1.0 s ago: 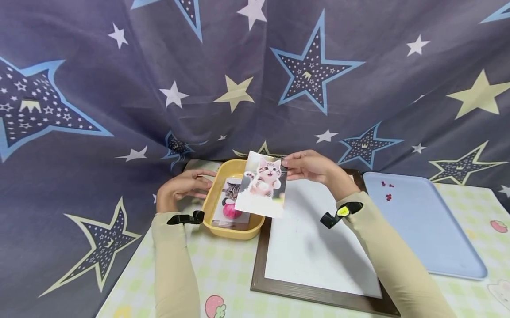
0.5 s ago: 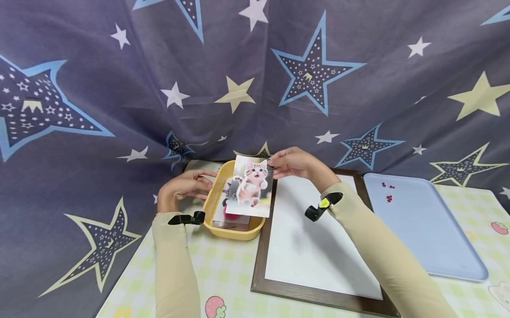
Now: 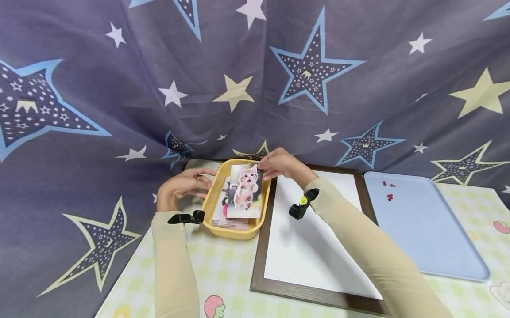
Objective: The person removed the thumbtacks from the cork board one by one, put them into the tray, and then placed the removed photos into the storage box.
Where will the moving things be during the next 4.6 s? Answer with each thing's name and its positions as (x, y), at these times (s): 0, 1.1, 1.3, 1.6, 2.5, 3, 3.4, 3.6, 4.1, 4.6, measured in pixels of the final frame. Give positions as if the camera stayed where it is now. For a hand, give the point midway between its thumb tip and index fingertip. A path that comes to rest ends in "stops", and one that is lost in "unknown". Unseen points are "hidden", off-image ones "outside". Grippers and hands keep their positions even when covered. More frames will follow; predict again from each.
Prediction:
photo of a pink kitten: (245, 191) (242, 193) (241, 194) (240, 195) (239, 196) (238, 196) (238, 198) stops
right hand: (251, 167) (251, 172) (250, 172) (249, 173) (248, 174) (248, 175) (250, 175) (250, 176) stops

